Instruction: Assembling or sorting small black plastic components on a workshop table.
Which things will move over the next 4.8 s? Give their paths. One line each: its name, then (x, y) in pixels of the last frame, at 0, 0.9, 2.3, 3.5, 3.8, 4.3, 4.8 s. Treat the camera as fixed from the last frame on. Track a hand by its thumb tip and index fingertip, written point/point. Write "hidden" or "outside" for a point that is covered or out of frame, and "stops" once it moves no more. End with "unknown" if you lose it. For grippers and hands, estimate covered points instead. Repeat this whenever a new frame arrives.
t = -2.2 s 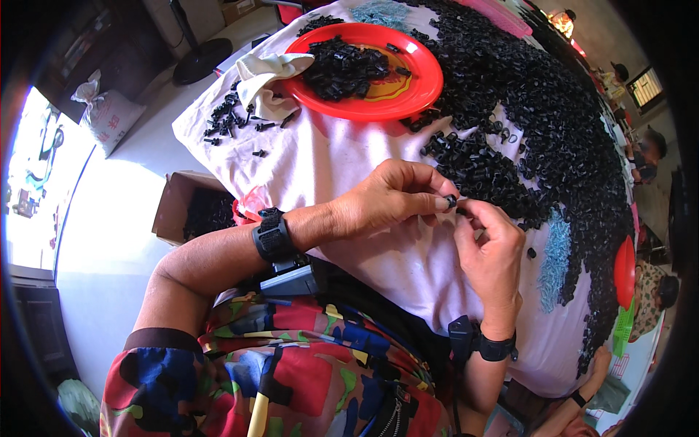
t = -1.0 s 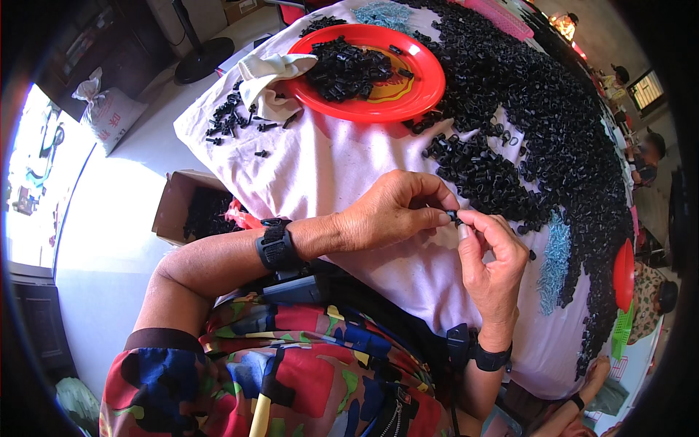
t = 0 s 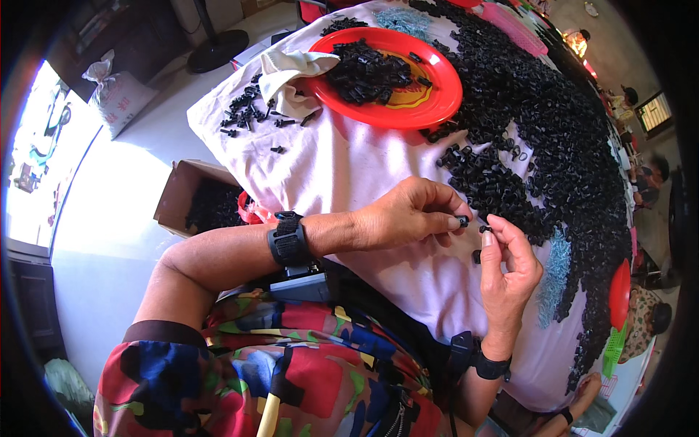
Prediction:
small black plastic clip half: (485, 228) (467, 233) (463, 230) hidden hidden hidden hidden
left hand: (460, 225)/(467, 222) (459, 234)/(462, 229) (454, 233)/(454, 228) (456, 227)/(450, 231) (458, 229)/(454, 232) (467, 229)/(463, 234) (465, 231)/(456, 243)
right hand: (488, 235)/(489, 218) (476, 239)/(475, 224) (467, 238)/(469, 223) (442, 246)/(465, 214) (446, 241)/(465, 211) (457, 237)/(471, 209) (450, 240)/(468, 210)

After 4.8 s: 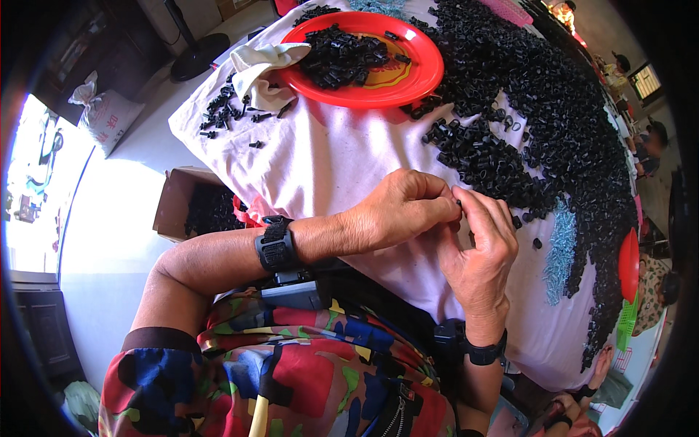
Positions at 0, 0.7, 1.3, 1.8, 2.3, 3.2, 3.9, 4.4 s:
small black plastic clip piece: (458, 203) (466, 205) (473, 207) (481, 213) (489, 215) (474, 218) (475, 220) (468, 212)
left hand: (457, 209)/(451, 222) (456, 202)/(454, 218) (464, 211)/(464, 231) (477, 226)/(478, 241) (476, 209)/(478, 231) (469, 232)/(474, 243) (471, 234)/(475, 243) (463, 216)/(464, 235)
right hand: (444, 219)/(458, 186) (438, 215)/(455, 183) (455, 212)/(473, 187) (461, 215)/(478, 194) (469, 215)/(487, 193) (455, 223)/(472, 201) (456, 224)/(473, 202) (467, 222)/(464, 194)

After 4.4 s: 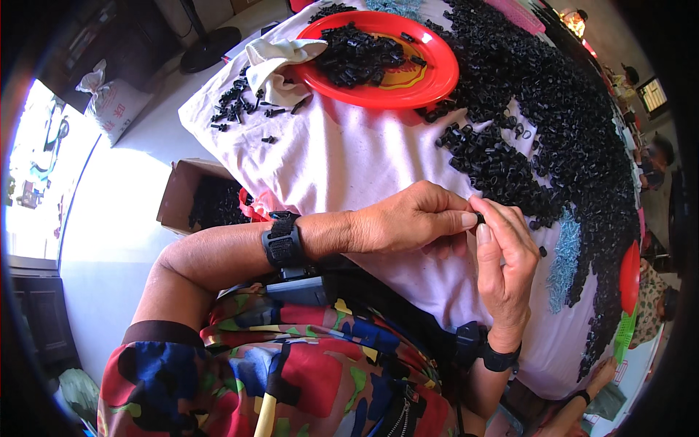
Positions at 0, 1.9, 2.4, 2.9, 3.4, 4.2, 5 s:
left hand: (474, 221)/(473, 240) (465, 213)/(463, 221) (472, 213)/(475, 224) (472, 208)/(475, 221) (474, 237)/(482, 205) (471, 263)/(497, 190) (473, 223)/(470, 240)
right hand: (477, 228)/(475, 199) (468, 230)/(475, 199) (455, 226)/(471, 187) (452, 223)/(471, 188) (458, 222)/(480, 200) (462, 228)/(483, 206) (465, 229)/(484, 195)

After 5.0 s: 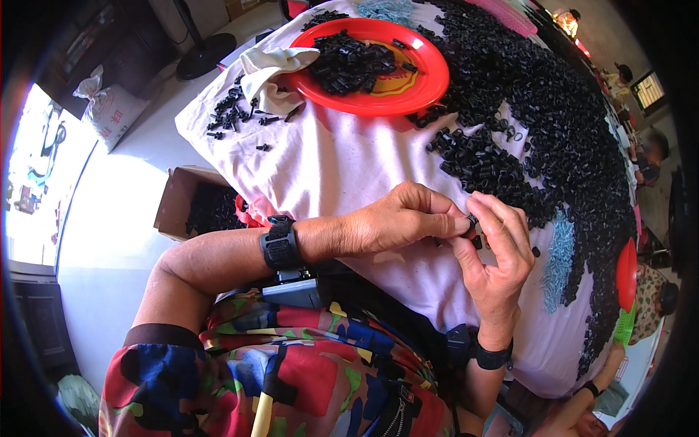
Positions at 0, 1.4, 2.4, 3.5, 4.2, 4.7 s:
small black plastic clip piece: (471, 221) (410, 90) stops
small black plastic clip piece: hidden hidden (440, 195) (456, 220) (459, 223) (460, 224)
tiny blue metal spring: hidden hidden (514, 241) (478, 225) (464, 228) (463, 227)
left hand: (463, 225)/(461, 242) (442, 238)/(447, 226) (442, 187)/(447, 198) (456, 227)/(465, 217) (457, 215)/(460, 215) (455, 220)/(459, 216)
right hand: (456, 231)/(473, 197) (502, 227)/(501, 224) (517, 246)/(520, 240) (481, 232)/(487, 228) (470, 237)/(476, 231) (470, 235)/(473, 230)

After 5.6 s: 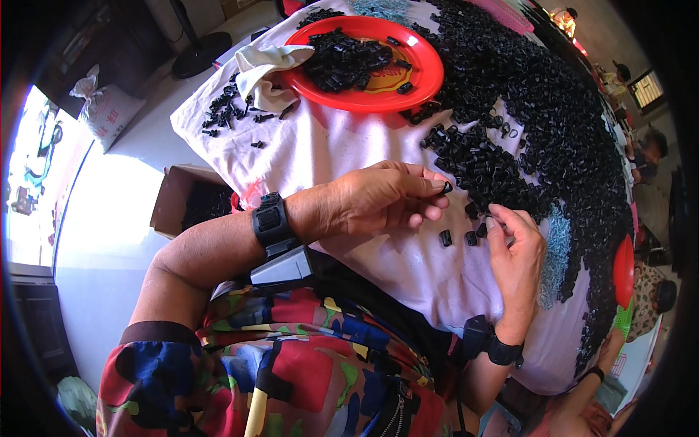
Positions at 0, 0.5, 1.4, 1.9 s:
small black plastic clip piece: (447, 188) (449, 195) (455, 209) (455, 208)
left hand: (438, 180)/(444, 190) (440, 190)/(448, 196) (451, 208)/(457, 215) (451, 208)/(458, 211)
right hand: (494, 225)/(492, 211) (475, 218)/(479, 210) (466, 215)/(467, 201) (468, 217)/(468, 202)

